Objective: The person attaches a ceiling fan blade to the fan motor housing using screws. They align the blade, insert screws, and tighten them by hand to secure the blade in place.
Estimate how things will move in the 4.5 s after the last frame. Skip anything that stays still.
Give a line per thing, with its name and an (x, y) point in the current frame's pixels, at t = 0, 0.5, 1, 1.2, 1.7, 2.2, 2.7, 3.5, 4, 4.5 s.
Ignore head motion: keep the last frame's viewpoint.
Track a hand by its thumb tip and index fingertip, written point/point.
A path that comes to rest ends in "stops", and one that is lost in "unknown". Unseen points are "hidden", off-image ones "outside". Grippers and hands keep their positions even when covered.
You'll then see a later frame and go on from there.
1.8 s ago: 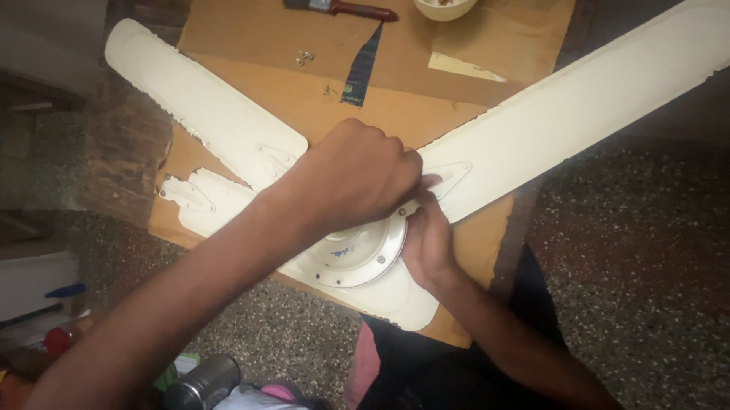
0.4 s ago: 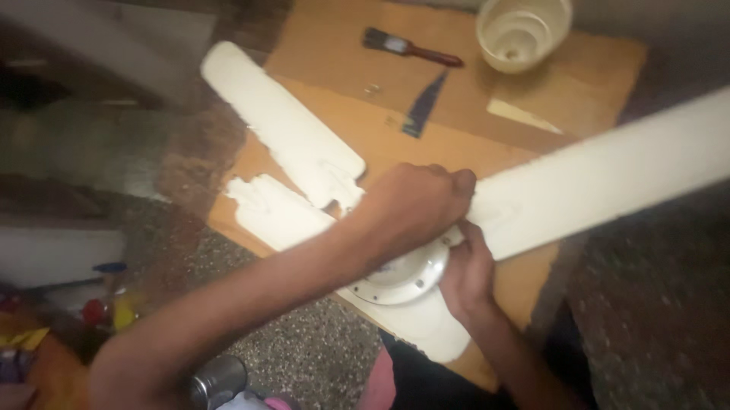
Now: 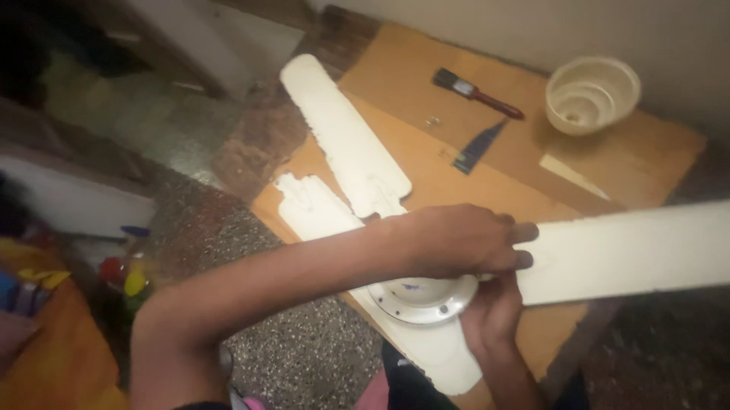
white ceiling fan blade: (644, 251) (658, 365) (695, 369) outside outside outside outside outside stops
left hand: (494, 265)/(514, 261) (563, 315)/(563, 311) (587, 315)/(585, 308) (561, 278)/(564, 272) (534, 238)/(563, 241) (524, 244)/(553, 237) (541, 234)/(543, 214) (527, 221)/(526, 200) (524, 250)/(565, 247) (533, 226)/(508, 215)
right hand: (507, 265)/(487, 248) (571, 326)/(548, 306) (564, 322)/(546, 302) (550, 288)/(532, 271) (547, 243)/(528, 224) (541, 241)/(527, 212) stops

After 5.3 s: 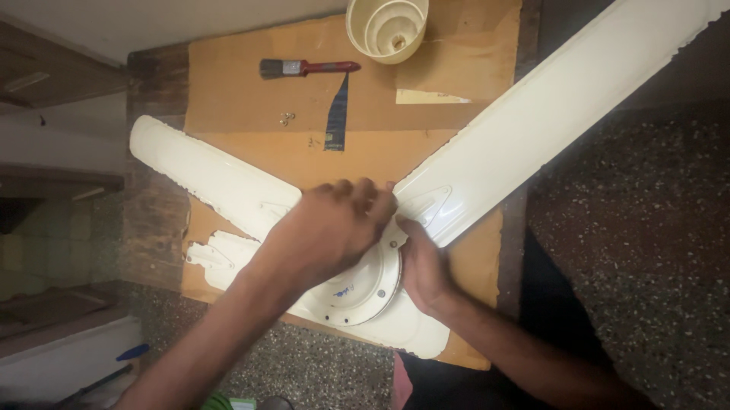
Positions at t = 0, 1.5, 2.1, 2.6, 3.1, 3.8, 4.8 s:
white ceiling fan blade: (557, 107) (551, 109) (557, 110) (533, 141) (531, 134) stops
left hand: (374, 221)/(370, 203) (380, 255)/(383, 237) (376, 245)/(386, 226) (390, 217)/(377, 199) (370, 227)/(359, 212) (339, 250)/(353, 242) (359, 230)/(362, 211)
right hand: (404, 219)/(393, 192) (404, 222)/(387, 196) (410, 218)/(392, 195) (413, 223)/(400, 204) (406, 226)/(391, 212) (399, 223)/(388, 197) (398, 221)/(389, 193)

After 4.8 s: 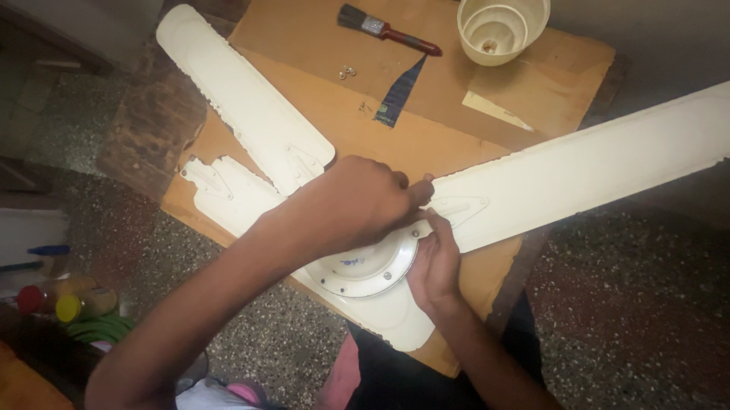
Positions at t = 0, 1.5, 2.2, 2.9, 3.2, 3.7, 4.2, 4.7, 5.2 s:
left hand: (409, 212)/(415, 193) (412, 225)/(400, 201) (417, 214)/(390, 196) (383, 208)/(388, 202) (427, 191)/(392, 198) (400, 197)/(414, 183) (406, 202)/(420, 184) (423, 192)/(403, 186) (426, 182)/(395, 194)

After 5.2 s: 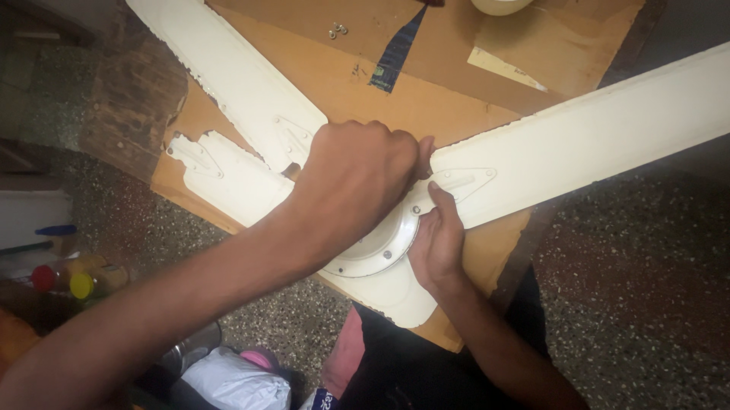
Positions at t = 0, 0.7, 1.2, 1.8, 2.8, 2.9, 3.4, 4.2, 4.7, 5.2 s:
left hand: (420, 158)/(386, 172) (398, 191)/(417, 178) (397, 182)/(407, 163) (393, 191)/(416, 171) (404, 182)/(419, 155) (400, 188)/(415, 157) (390, 185)/(408, 158) (402, 187)/(413, 165) (403, 187)/(416, 173) (421, 189)/(423, 173)
right hand: (434, 186)/(426, 154) (445, 187)/(416, 173) (436, 187)/(421, 167) (444, 192)/(420, 176) (438, 185)/(419, 165) (438, 186)/(423, 165) (435, 187)/(419, 164) (439, 189)/(426, 168) (445, 187)/(427, 160) (446, 186)/(425, 167)

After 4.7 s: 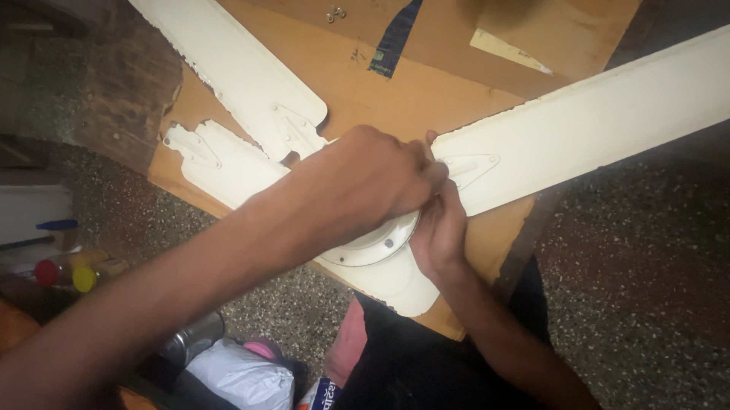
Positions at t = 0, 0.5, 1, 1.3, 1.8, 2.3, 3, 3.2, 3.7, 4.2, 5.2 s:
white ceiling fan blade: (595, 118) (601, 107) (616, 103) (622, 102) (627, 105) (630, 100) (627, 97) (624, 97) (626, 98) (624, 96) (620, 90)
left hand: (402, 177)/(415, 161) (420, 178)/(422, 162) (415, 182)/(424, 156) (412, 171)/(405, 156) (416, 159)/(403, 153) (416, 149)/(389, 157) (410, 176)/(414, 153) (413, 177)/(414, 157) (410, 187)/(426, 154) (406, 175)/(410, 151) (396, 173)/(408, 155)
right hand: (445, 175)/(427, 148) (446, 173)/(425, 155) (434, 172)/(420, 154) (432, 172)/(416, 155) (420, 175)/(409, 159) (433, 171)/(410, 153) (477, 166)/(424, 148) (493, 170)/(445, 137) (486, 162)/(426, 144) (480, 162)/(433, 138) (473, 157)/(424, 131)

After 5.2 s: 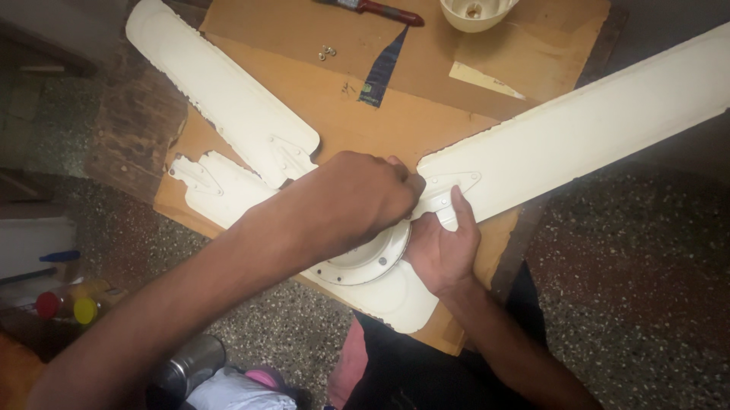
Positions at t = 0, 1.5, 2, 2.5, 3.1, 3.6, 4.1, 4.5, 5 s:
left hand: (383, 205)/(393, 188) (417, 203)/(388, 178) (417, 203)/(399, 183) (415, 207)/(406, 186) (403, 193)/(404, 175) (422, 167)/(408, 157) (417, 170)/(397, 162) (406, 199)/(402, 182) (407, 194)/(405, 178)
right hand: (457, 186)/(412, 162) (454, 190)/(416, 169) (454, 191)/(415, 173) (452, 188)/(405, 178) (456, 186)/(408, 175) (451, 186)/(401, 180) (452, 182)/(408, 178) (452, 186)/(405, 178) (452, 186)/(411, 180)

